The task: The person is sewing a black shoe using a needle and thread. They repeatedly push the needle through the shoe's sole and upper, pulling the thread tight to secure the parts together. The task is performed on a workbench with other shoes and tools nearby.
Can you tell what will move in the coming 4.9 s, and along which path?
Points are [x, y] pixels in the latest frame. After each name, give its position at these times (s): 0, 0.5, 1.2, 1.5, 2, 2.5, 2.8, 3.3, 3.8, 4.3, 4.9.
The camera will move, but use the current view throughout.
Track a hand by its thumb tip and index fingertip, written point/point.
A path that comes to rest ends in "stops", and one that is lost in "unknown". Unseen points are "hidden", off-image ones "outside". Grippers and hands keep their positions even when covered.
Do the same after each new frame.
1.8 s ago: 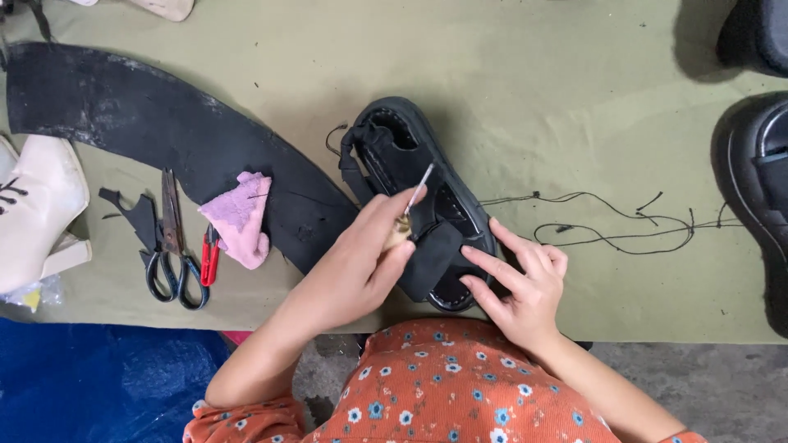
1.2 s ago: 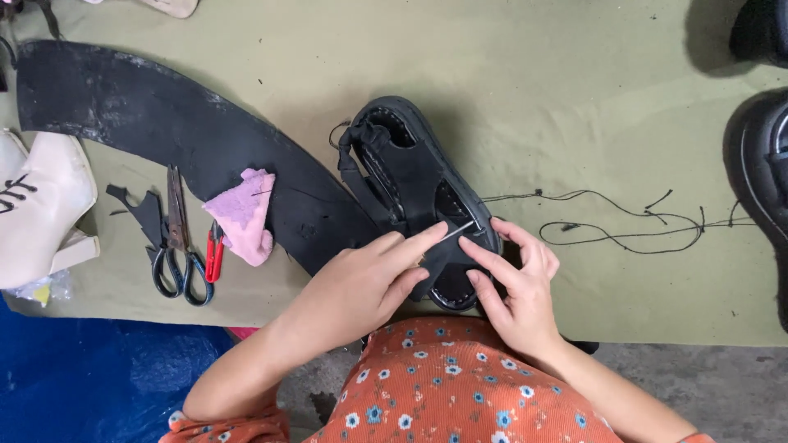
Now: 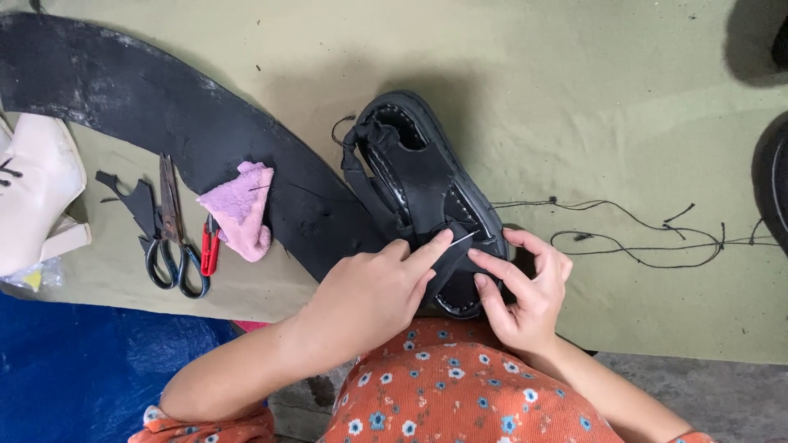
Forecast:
black sandal: [425, 201] [424, 201] [425, 200] [427, 199] [427, 200] [428, 197] [428, 195] [432, 190] [433, 184] [432, 190] [429, 214]
wooden-handled stitching awl: [438, 252] [441, 255] [438, 255] [444, 252] [446, 250] [450, 247] [450, 245] [461, 239] [461, 237] [435, 258] [445, 275]
left hand: [425, 274]/[449, 232] [411, 284]/[443, 235] [412, 276]/[414, 256] [414, 274]/[415, 254] [418, 275]/[420, 258] [423, 271]/[421, 245] [418, 275]/[426, 259] [437, 266]/[438, 241] [442, 254]/[445, 247] [439, 274]/[420, 262] [445, 286]/[428, 286]
right hand: [480, 274]/[472, 254] [492, 287]/[465, 285] [472, 276]/[480, 256] [473, 274]/[483, 254] [474, 272]/[479, 253] [474, 272]/[479, 253] [472, 270]/[479, 253] [475, 269]/[482, 253] [475, 265]/[480, 253] [484, 301]/[476, 303] [507, 303]/[497, 320]

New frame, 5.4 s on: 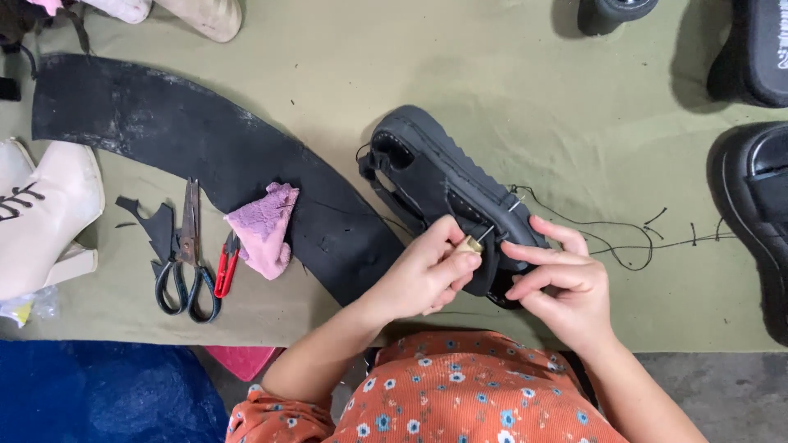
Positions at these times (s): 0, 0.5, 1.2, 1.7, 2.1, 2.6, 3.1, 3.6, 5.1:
black sandal: [453, 203] [447, 229] [448, 234] stops
wooden-handled stitching awl: [470, 246] [434, 274] [446, 285] stops
long black thread: [606, 239] [606, 239] [537, 201] [538, 225] [520, 241] [513, 244] [520, 242] [525, 244] [543, 250]
left hand: [474, 256]/[467, 255] [439, 286]/[419, 281] [454, 298]/[434, 292] [456, 298]/[436, 291] [454, 299]/[446, 282] [454, 300]/[448, 285] [455, 300]/[447, 283] [456, 300]/[449, 283] [457, 300]/[438, 290]
right hand: [511, 280]/[511, 296] [504, 251]/[475, 214] [570, 172]/[549, 191] [534, 201]/[529, 215] [526, 236]/[526, 247] [508, 254]/[512, 244] [530, 245]/[515, 231] [524, 258]/[507, 227] [561, 252]/[547, 257]

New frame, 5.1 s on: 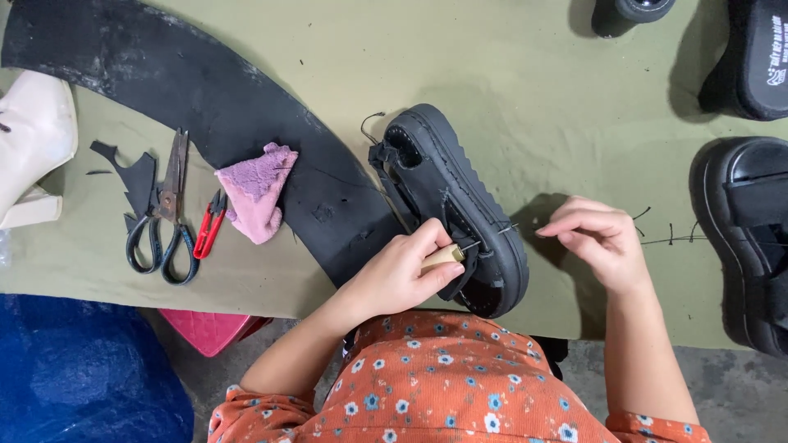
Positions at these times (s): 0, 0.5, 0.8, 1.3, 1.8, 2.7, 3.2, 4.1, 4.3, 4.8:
long black thread: [542, 229] [559, 253] [524, 229] [520, 226] [525, 224] [520, 224] [516, 222] [521, 220] [521, 221] [588, 246]
left hand: [458, 268]/[439, 258] [458, 268]/[439, 258] [456, 268]/[447, 253] [456, 267]/[448, 252] [456, 267]/[448, 253] [459, 266]/[449, 251] [457, 267]/[447, 253] [457, 267]/[434, 259] [458, 266]/[437, 259] [464, 265]/[457, 243]
right hand: [559, 233]/[544, 237] [578, 211]/[571, 214] [511, 238]/[518, 199] [511, 243]/[507, 212] [514, 230]/[521, 231] [523, 229]/[511, 220] [525, 228]/[514, 197] [525, 242]/[529, 176] [524, 250]/[532, 182] [473, 268]/[513, 212]

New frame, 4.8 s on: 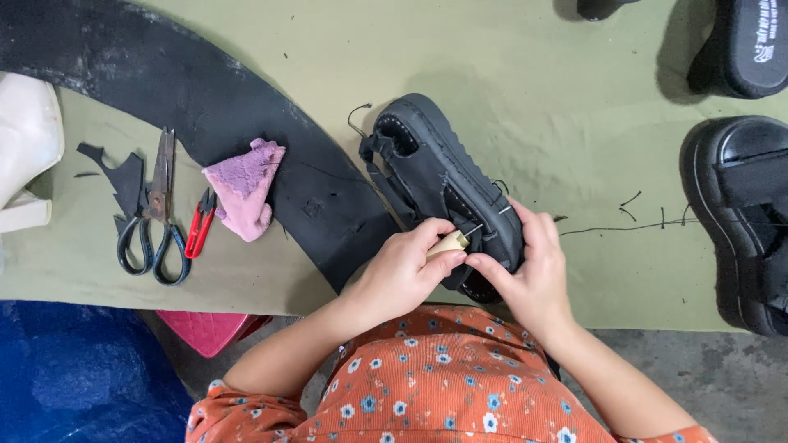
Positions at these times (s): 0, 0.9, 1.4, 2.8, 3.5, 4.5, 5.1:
black sandal: [443, 197] [444, 207] [439, 208] [440, 214] stops
wooden-handled stitching awl: [454, 240] [461, 249] [440, 265] [435, 210] [428, 208] [471, 207] [438, 203]
long black thread: [585, 230] [585, 230] [585, 230] [513, 190] [511, 193] [499, 180] [497, 180]
left hand: [459, 254]/[452, 233] [466, 263]/[455, 229] [437, 278]/[454, 236] [413, 206]/[445, 205] [406, 221]/[434, 207] [482, 215]/[469, 209] [456, 217]/[433, 202]
right hand: [469, 257]/[508, 200] [487, 229]/[499, 217] [488, 227]/[500, 212] [481, 229]/[480, 221] [484, 224]/[486, 217] [482, 218]/[484, 215] [475, 213]/[479, 211]

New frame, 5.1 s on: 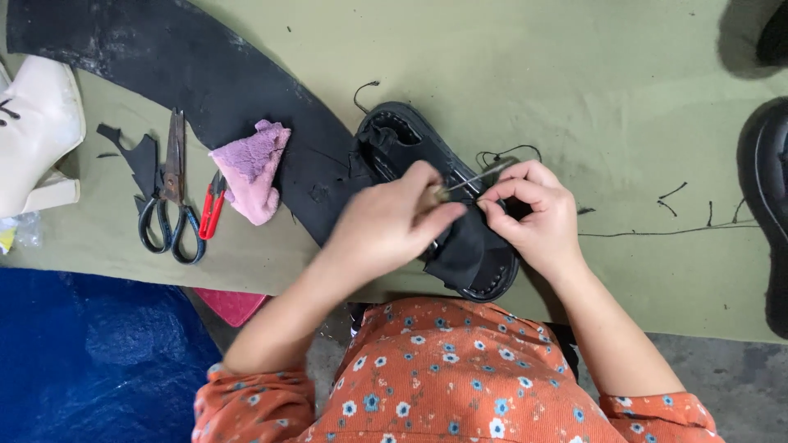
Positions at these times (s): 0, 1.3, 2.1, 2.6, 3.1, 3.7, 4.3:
wooden-handled stitching awl: [440, 193] [426, 201] stops
left hand: [457, 210]/[436, 192] [420, 208]/[412, 194] [420, 207]/[412, 193] [419, 207]/[416, 193] [422, 209]/[416, 196] [423, 211]/[418, 201] [430, 209]/[417, 198]
right hand: [485, 203]/[488, 201] [486, 204]/[488, 203] [485, 205]/[487, 204] [487, 204]/[489, 203] [486, 202]/[488, 201] [488, 201]/[487, 199] [488, 206]/[490, 182]

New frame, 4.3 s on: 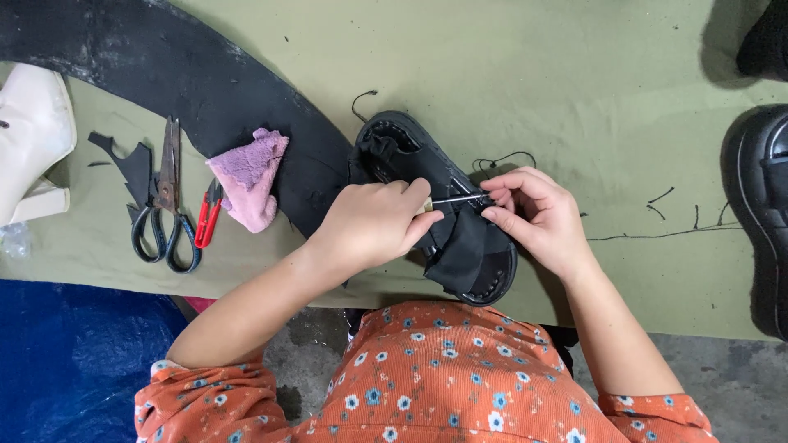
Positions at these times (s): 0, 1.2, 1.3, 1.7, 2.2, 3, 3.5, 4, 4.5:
black sandal: [440, 208] [439, 208] [439, 208] [441, 209] [442, 209] [440, 209] [439, 210] [442, 224] [449, 226]
wooden-handled stitching awl: [426, 204] [221, 183] [383, 192] [427, 177] [456, 139] [453, 161] [449, 164] [451, 185] [463, 180]
long black thread: [507, 166] [508, 197] [506, 194] [511, 197] [512, 193] [515, 212] [566, 239] [568, 268] [525, 227]
left hand: [429, 215]/[415, 205] [205, 167]/[204, 153] [405, 191]/[408, 174] [430, 184]/[444, 152] [439, 144]/[461, 117] [444, 163]/[458, 139] [438, 161]/[448, 147] [438, 173]/[443, 172] [447, 174]/[450, 175]
right hand: [485, 212]/[486, 188] [521, 209]/[518, 200] [511, 213]/[514, 199] [521, 215]/[518, 211] [536, 214]/[525, 195] [543, 228]/[525, 213] [649, 271]/[636, 285] [644, 306]/[638, 320] [537, 236]/[532, 228]

